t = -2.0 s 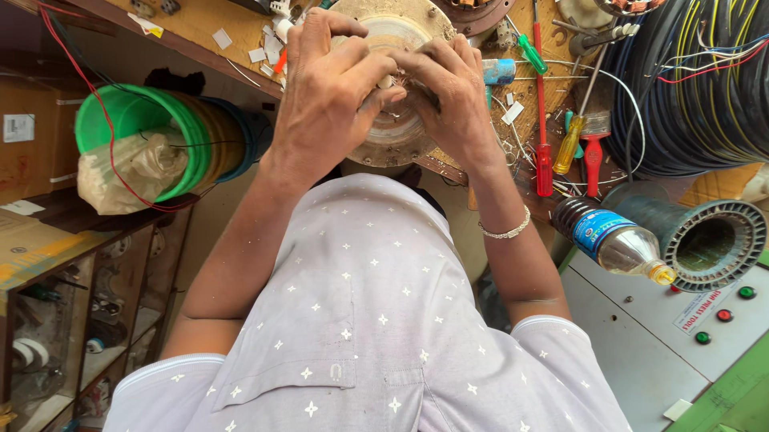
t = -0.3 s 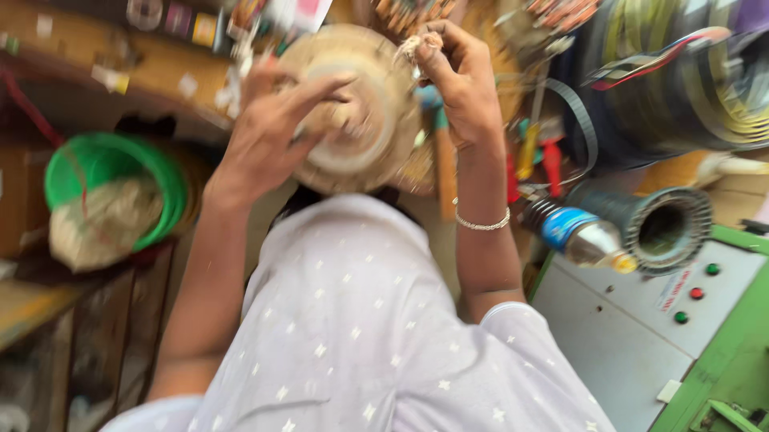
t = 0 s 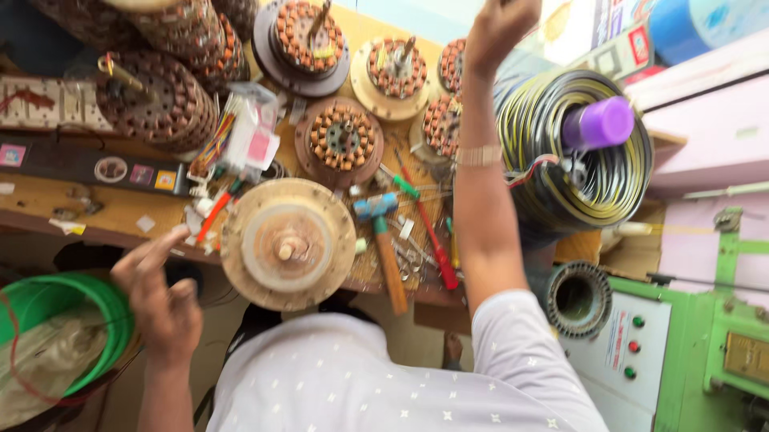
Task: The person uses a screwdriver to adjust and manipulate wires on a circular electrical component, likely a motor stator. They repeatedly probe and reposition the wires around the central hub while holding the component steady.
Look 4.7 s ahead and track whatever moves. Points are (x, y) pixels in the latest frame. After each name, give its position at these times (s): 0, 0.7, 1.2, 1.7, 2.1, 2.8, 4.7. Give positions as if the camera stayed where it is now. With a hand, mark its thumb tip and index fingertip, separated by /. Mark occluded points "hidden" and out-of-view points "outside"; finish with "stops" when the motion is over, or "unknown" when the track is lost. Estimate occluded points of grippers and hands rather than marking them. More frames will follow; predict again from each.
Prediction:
round beige fan motor with shaft and wires: (288, 244) (288, 244) (281, 248) (277, 252) (278, 258) (279, 256) (259, 253)
left hand: (191, 280)/(179, 237) (256, 267)/(241, 242) (283, 261)/(269, 241) (274, 260)/(272, 240) (288, 261)/(279, 245) (238, 277)/(256, 242) (224, 287)/(221, 244)

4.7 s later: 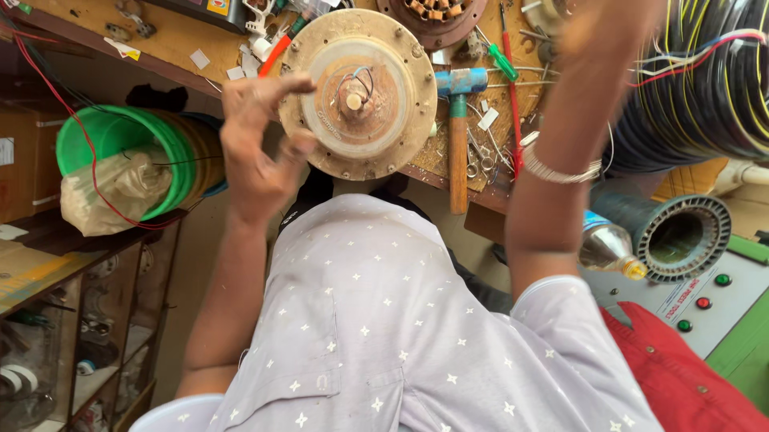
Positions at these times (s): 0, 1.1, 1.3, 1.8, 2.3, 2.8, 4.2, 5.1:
round beige fan motor with shaft and wires: (358, 95) (399, 89) (405, 100) (389, 106) (381, 109) (377, 98) (387, 102) (397, 105)
small green-handled screwdriver: (497, 56) (547, 63) (489, 153) (426, 142) (420, 126) (379, 150) (401, 129) (412, 151)
left hand: (312, 130)/(312, 73) (376, 101)/(379, 70) (378, 105)/(386, 75) (383, 103)/(372, 71) (377, 98)/(371, 79) (367, 91)/(362, 72) (395, 98)/(375, 79) (386, 109)/(377, 82)

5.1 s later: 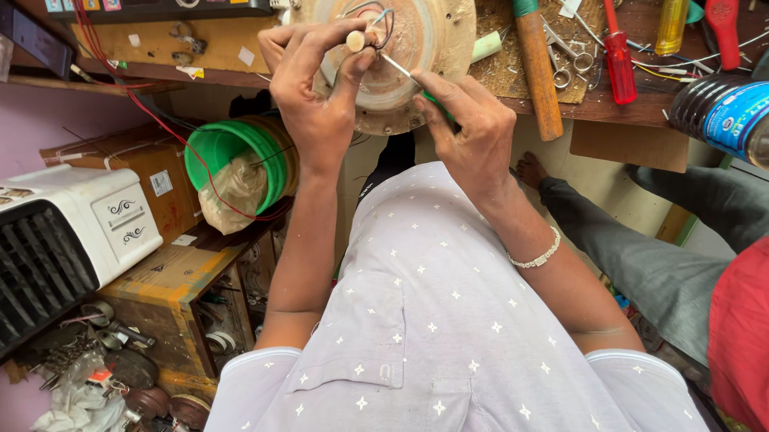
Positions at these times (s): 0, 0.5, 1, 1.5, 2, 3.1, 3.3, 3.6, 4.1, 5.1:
small green-handled screwdriver: (425, 94) (410, 78) (407, 68) (403, 64) (391, 44) (402, 70) (403, 69) (403, 69) (469, 45) (424, 47)
left hand: (376, 56)/(355, 27) (384, 41)/(360, 19) (380, 44)/(355, 32) (370, 30)/(353, 11) (372, 34)/(353, 11) (374, 46)/(361, 23) (373, 50)/(364, 21) (362, 42)/(374, 16) (380, 71)/(366, 16) (367, 47)/(367, 23)
right hand: (417, 97)/(418, 67) (413, 96)/(413, 61) (412, 93)/(412, 57) (407, 88)/(407, 48) (402, 68)/(396, 25) (409, 97)/(404, 56) (410, 96)/(404, 54) (407, 93)/(405, 52) (451, 55)/(463, 38) (427, 58)/(419, 32)

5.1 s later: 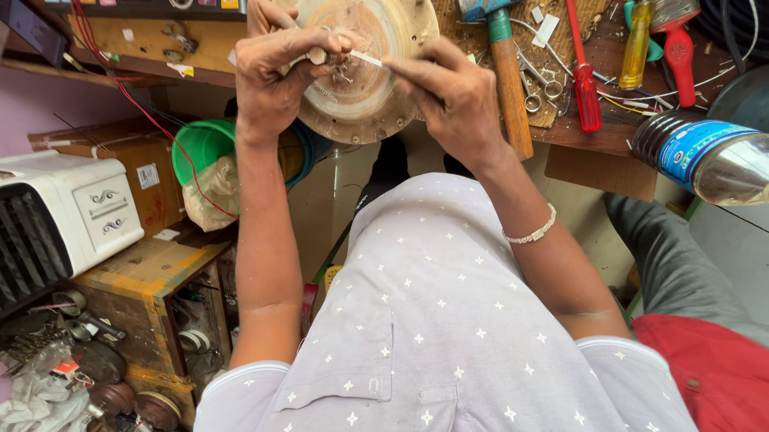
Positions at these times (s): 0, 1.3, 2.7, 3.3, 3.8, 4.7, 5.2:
round beige fan motor with shaft and wires: (353, 58) (345, 36) (343, 40) (347, 45) (347, 42) (366, 43) (373, 37)
small green-handled screwdriver: (392, 67) (378, 110) (400, 78) (403, 29) (395, 53) (502, 39) (523, 79)
left hand: (337, 63)/(339, 41) (327, 61)/(312, 28) (306, 70)/(336, 39) (304, 64)/(323, 34) (308, 69)/(335, 41) (374, 85)/(332, 29) (365, 92)/(368, 79)
right hand: (395, 77)/(387, 53) (376, 109)/(360, 86) (385, 87)/(376, 59) (385, 48)/(378, 24) (382, 62)/(367, 44) (460, 21)/(485, 25) (482, 65)/(486, 66)

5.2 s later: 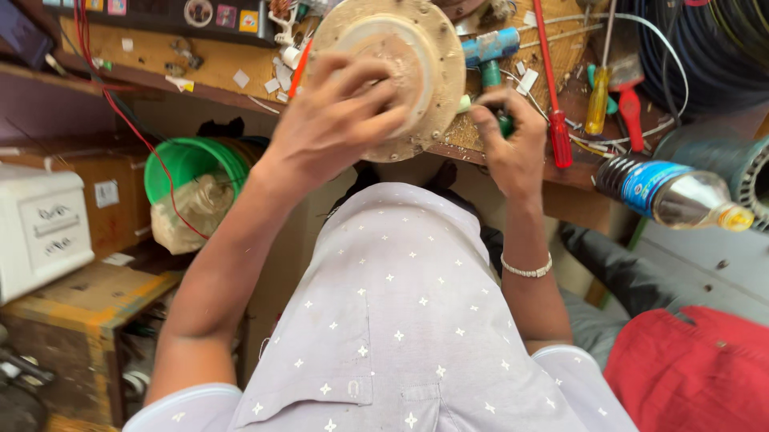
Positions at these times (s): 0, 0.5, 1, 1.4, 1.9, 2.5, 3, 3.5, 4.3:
small green-handled screwdriver: (503, 120) (395, 83) (391, 74) (479, 23) (498, 45) (512, 61) (519, 87) (550, 113) (431, 100)
left hand: (385, 114)/(390, 102) (352, 118)/(347, 118) (234, 112)/(280, 102) (194, 111)/(270, 102) (211, 130)/(277, 125) (255, 179)/(292, 178) (325, 113)/(316, 108) (382, 77)/(364, 58) (381, 93)/(385, 54)
right hand: (472, 107)/(474, 109) (372, 97)/(370, 64) (381, 59)/(383, 49) (439, 4)/(441, 9) unknown

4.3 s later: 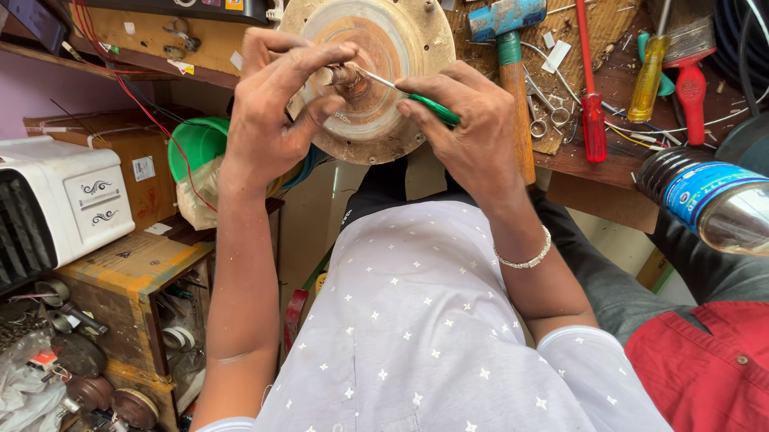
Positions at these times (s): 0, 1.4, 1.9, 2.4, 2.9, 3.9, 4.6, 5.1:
round beige fan motor with shaft and wires: (367, 72) (368, 60) (362, 69) (370, 62) (366, 59) (378, 84) (368, 77) (378, 74)
small green-handled screwdriver: (418, 101) (416, 91) (419, 101) (407, 105) (417, 91) hidden (403, 71) (400, 96)
left hand: (348, 98)/(347, 51) (338, 82)/(338, 36) (338, 82)/(338, 46) (345, 73)/(344, 48) (343, 80)/(348, 50) (355, 77)/(352, 70) (323, 83)/(344, 40) (333, 88)/(348, 56)
right hand: (400, 105)/(406, 77) (394, 91)/(397, 70) (400, 87)/(404, 77) (396, 103)/(401, 87) (393, 106)/(406, 72) unknown

